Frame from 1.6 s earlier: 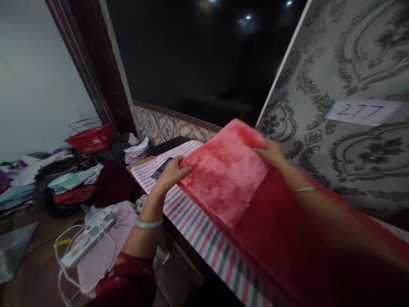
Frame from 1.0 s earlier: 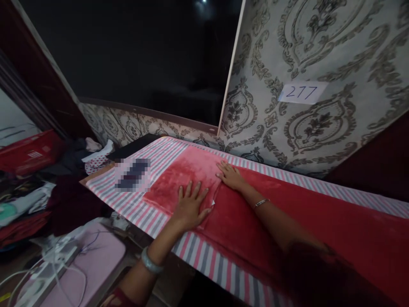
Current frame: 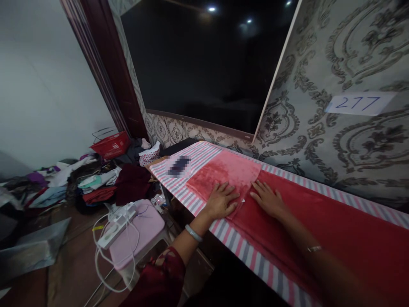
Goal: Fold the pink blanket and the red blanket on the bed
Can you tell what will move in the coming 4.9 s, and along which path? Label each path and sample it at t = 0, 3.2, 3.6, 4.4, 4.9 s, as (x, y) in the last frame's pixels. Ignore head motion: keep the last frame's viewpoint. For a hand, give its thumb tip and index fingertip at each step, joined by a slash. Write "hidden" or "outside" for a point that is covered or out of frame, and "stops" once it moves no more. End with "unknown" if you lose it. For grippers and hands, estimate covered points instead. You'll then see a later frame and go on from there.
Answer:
pinkish-red plush blanket: (316, 230) (315, 225) (318, 224) (317, 222) (315, 218)
left hand: (236, 205)/(239, 195) (328, 195)/(321, 183) (323, 196)/(315, 182) (337, 196)/(323, 183) (345, 197)/(326, 183)

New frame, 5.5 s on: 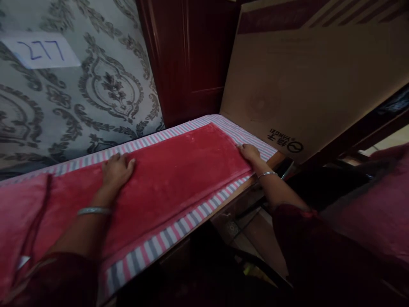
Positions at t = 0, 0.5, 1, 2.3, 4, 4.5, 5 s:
pinkish-red plush blanket: (125, 196) (120, 194) (135, 197) (136, 203) (143, 197) stops
left hand: (133, 159)/(127, 155) (149, 214)/(149, 194) (140, 217)/(142, 199) (29, 204)/(31, 196) (79, 216)/(72, 198) (101, 237)/(93, 215) (97, 238)/(92, 219)
right hand: (237, 145)/(240, 150) (240, 152)/(247, 155) (240, 154)/(244, 157) (115, 180)/(115, 168) (132, 215)/(123, 199) (209, 170)/(209, 160) unknown

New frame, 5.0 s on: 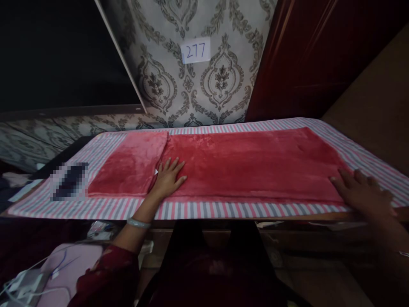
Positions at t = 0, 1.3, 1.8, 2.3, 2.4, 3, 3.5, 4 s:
pinkish-red plush blanket: (217, 166) (191, 160) (192, 156) (198, 156) (198, 156) (197, 157) (202, 158) (203, 165)
left hand: (184, 176)/(183, 164) (185, 196)/(188, 180) unknown

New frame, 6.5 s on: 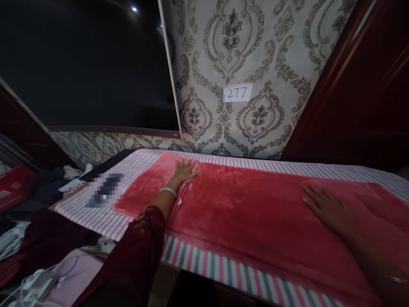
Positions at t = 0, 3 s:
pinkish-red plush blanket: (246, 213) (232, 195)
left hand: (198, 172)/(196, 163) (220, 182)/(220, 180)
right hand: (306, 198)/(303, 187) outside

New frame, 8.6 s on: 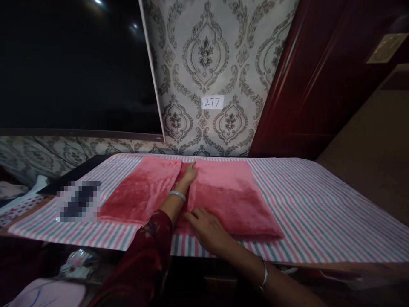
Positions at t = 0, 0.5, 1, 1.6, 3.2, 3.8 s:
pinkish-red plush blanket: (195, 194) (194, 197) (193, 199) (191, 197) (221, 197) (225, 196)
left hand: (200, 170)/(198, 160) (199, 186)/(195, 169) unknown
right hand: (195, 224)/(185, 220) (208, 212)/(206, 194) (198, 226)/(195, 206) (188, 209)/(186, 193) (239, 176)/(233, 176) (246, 179)/(243, 173)

